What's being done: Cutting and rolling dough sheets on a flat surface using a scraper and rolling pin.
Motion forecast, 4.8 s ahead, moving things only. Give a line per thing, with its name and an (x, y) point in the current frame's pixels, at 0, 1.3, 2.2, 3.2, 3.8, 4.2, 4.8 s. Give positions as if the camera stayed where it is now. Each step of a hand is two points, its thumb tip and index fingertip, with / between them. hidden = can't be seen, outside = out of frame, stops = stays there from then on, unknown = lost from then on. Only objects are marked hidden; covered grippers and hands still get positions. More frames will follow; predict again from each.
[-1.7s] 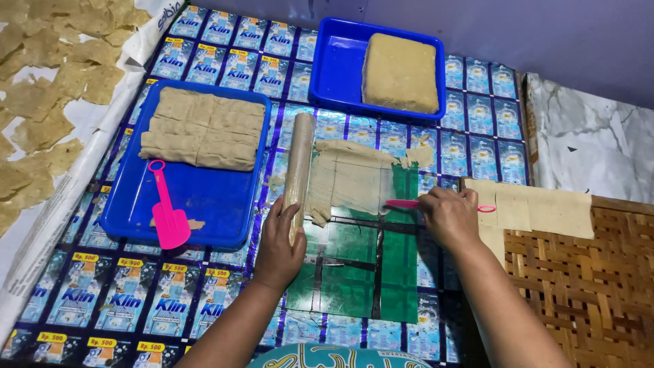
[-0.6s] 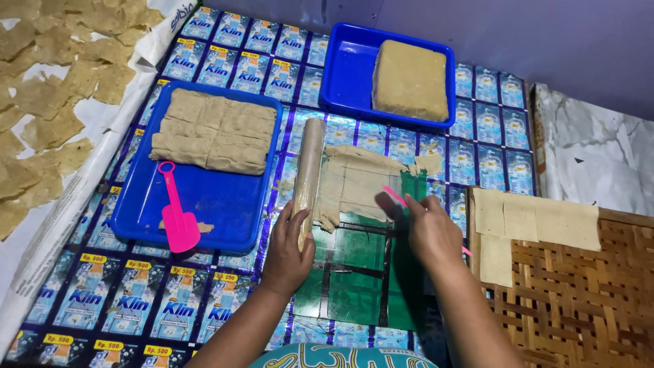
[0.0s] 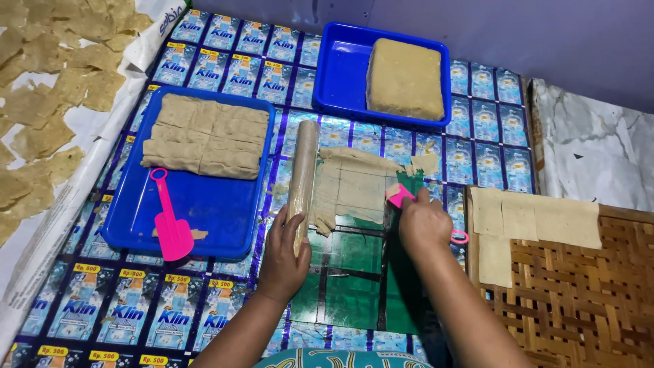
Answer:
pink plastic scraper: (411, 202) (340, 241) (394, 211) (405, 211) (380, 205) (422, 220) (379, 206)
left hand: (304, 240)/(304, 214) (306, 246)/(302, 217) (308, 247)/(304, 220) (323, 232)/(327, 210) (347, 175)/(363, 188) (342, 173)/(359, 189) (347, 171)/(356, 185)
right hand: (410, 205)/(408, 204) (353, 261)/(352, 250) (393, 226)/(399, 225) (387, 216)/(386, 229) (369, 218)/(372, 223) (410, 229)/(411, 234) (368, 223)/(373, 224)

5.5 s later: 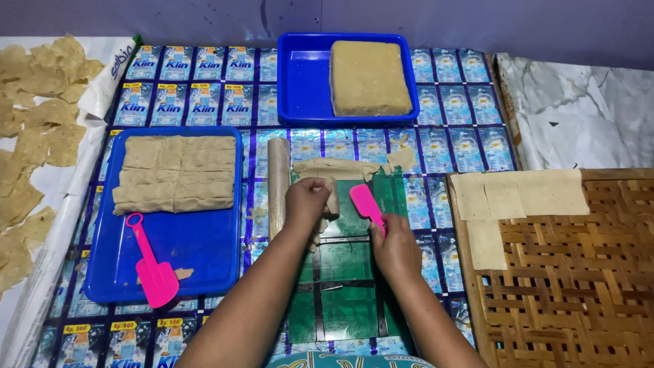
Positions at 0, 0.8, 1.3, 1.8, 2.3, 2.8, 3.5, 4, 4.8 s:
pink plastic scraper: (374, 213) (386, 225) (386, 225) (386, 225) (386, 225) (386, 225) (386, 225) (386, 225) (366, 232)
cut dough square: (330, 198) (400, 237) (525, 224) (529, 233) (527, 236) (527, 237) (525, 239) (523, 240) (516, 243)
left hand: (327, 190)/(323, 185) (377, 230)/(374, 212) (360, 276)/(367, 261) (353, 284)/(359, 270) (352, 283)/(358, 269) (351, 283)/(358, 268) (350, 283)/(358, 268) (350, 283)/(357, 268) (310, 271)/(314, 253)
right hand: (374, 228)/(382, 222) (431, 232)/(427, 230) (549, 232)/(545, 227) (551, 252)/(558, 248) (548, 253)/(549, 252) (553, 251)/(547, 248) (537, 258)/(545, 256) (537, 258)/(542, 258) (379, 238)/(384, 235)

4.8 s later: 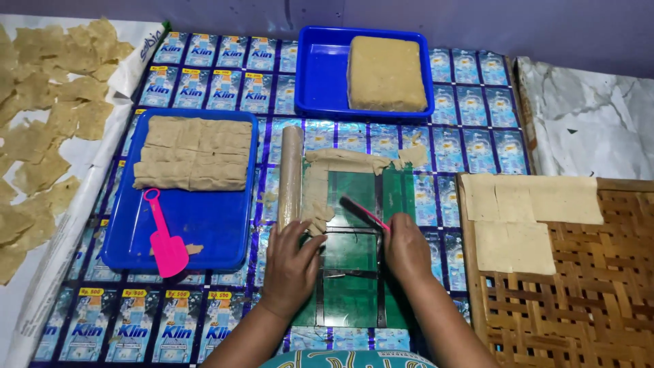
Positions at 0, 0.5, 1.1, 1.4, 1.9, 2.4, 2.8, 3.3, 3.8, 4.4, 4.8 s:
pink plastic scraper: (374, 219) (347, 211) (376, 185) (367, 173) (375, 215) (362, 240) (362, 240) (362, 240) (349, 239) (347, 261) (347, 261)
rolling pin: (290, 192) (276, 187) (276, 187) (276, 187) (275, 188) (277, 180) (270, 172) (270, 172) (270, 172) (317, 191) (342, 169)
leftover dough sheet: (329, 163) (322, 163) (345, 164) (342, 163) (343, 164) (337, 160) (343, 158) (345, 157) (344, 154) (339, 132) (339, 132)
left hand: (316, 255)/(322, 237) (292, 239)/(291, 217) (292, 240)/(291, 217) (292, 240)/(291, 217) (293, 243)/(292, 218) (291, 223)/(293, 210) (332, 163)/(330, 134) (329, 176)/(331, 169) (321, 177)/(327, 168) (304, 220)/(311, 180) (331, 177)/(315, 161)
right hand: (387, 230)/(392, 227) (363, 221)/(348, 209) (384, 197)/(380, 194) (380, 185)/(370, 176) (393, 226)/(377, 213) (353, 172)/(348, 167) (362, 168)/(360, 146) (363, 175)/(361, 172) (350, 240)/(356, 229) (368, 170)/(374, 161) (372, 154)/(384, 161)

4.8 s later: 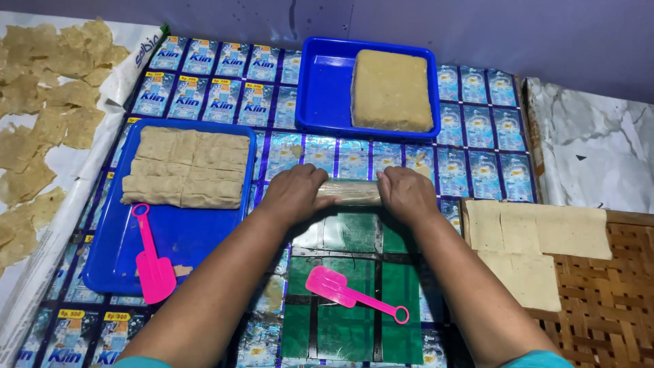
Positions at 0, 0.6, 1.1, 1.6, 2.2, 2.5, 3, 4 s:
left hand: (336, 200)/(320, 182) (320, 170)/(313, 177) (315, 161)/(309, 170) (313, 160)/(307, 168) (313, 173)/(312, 152) (314, 182)/(311, 161) (317, 159)/(316, 134) (318, 171)/(313, 145)
right hand: (379, 177)/(392, 184) (380, 170)/(385, 178) (377, 168)/(382, 180) (376, 168)/(382, 181) (377, 175)/(379, 157) (375, 182)/(383, 165) (377, 165)/(378, 139) (381, 172)/(385, 146)

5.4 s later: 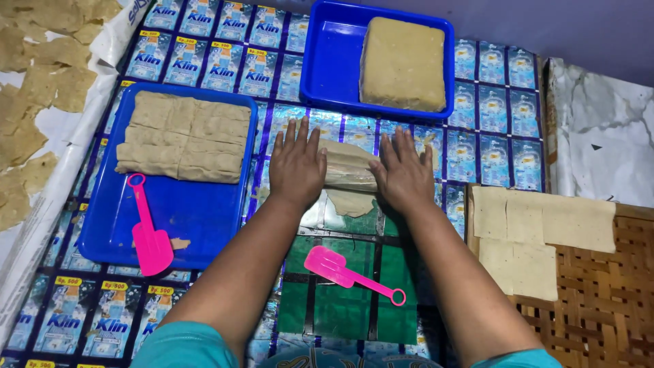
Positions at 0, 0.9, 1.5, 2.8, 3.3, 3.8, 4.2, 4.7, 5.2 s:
rolling pin: (348, 176) (354, 197) (356, 204) (350, 178) (345, 200) (343, 204) (350, 174) (345, 189) (343, 222)
left hand: (326, 151)/(316, 130) (357, 156)/(359, 125) (356, 185)/(351, 166) (314, 143)/(311, 108) (312, 179)/(310, 151) (314, 176)/(309, 150) (319, 115)/(310, 88) (321, 158)/(314, 127) (327, 229)/(313, 204)
right hand: (371, 161)/(384, 138) (370, 204)/(395, 181) (378, 234)/(382, 203) (379, 145)/(388, 128) (374, 183)/(377, 163) (374, 187)/(379, 162) (386, 126)/(396, 107) (371, 165)/(383, 142) (428, 168)/(436, 165)

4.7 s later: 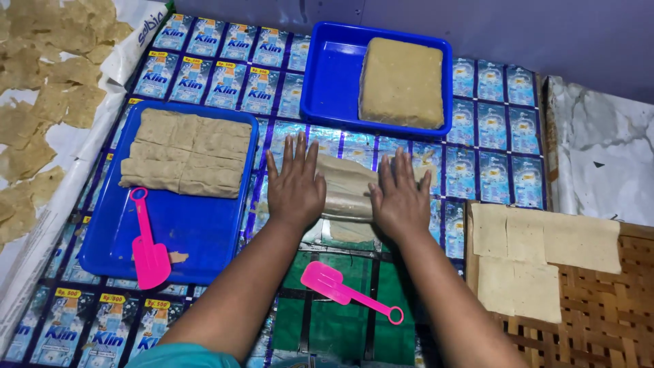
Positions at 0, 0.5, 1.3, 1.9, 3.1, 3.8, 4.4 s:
rolling pin: (345, 205) (343, 240) (341, 279) (339, 243) (339, 219) (345, 211) (348, 199)
small dough scrap: (422, 175) (421, 175) (333, 219) (331, 212) hidden hidden hidden
left hand: (321, 175)/(314, 143) (327, 247)/(313, 221) (318, 253)/(315, 247) (325, 257)/(317, 223) (315, 207)/(308, 183) (325, 191)/(315, 166) (314, 170)/(311, 139)
right hand: (371, 182)/(384, 158) (429, 183)/(437, 180) (344, 215)/(345, 211) (367, 265)/(363, 232) (358, 216)/(379, 184) (369, 198)/(380, 174) (375, 177)/(397, 152)

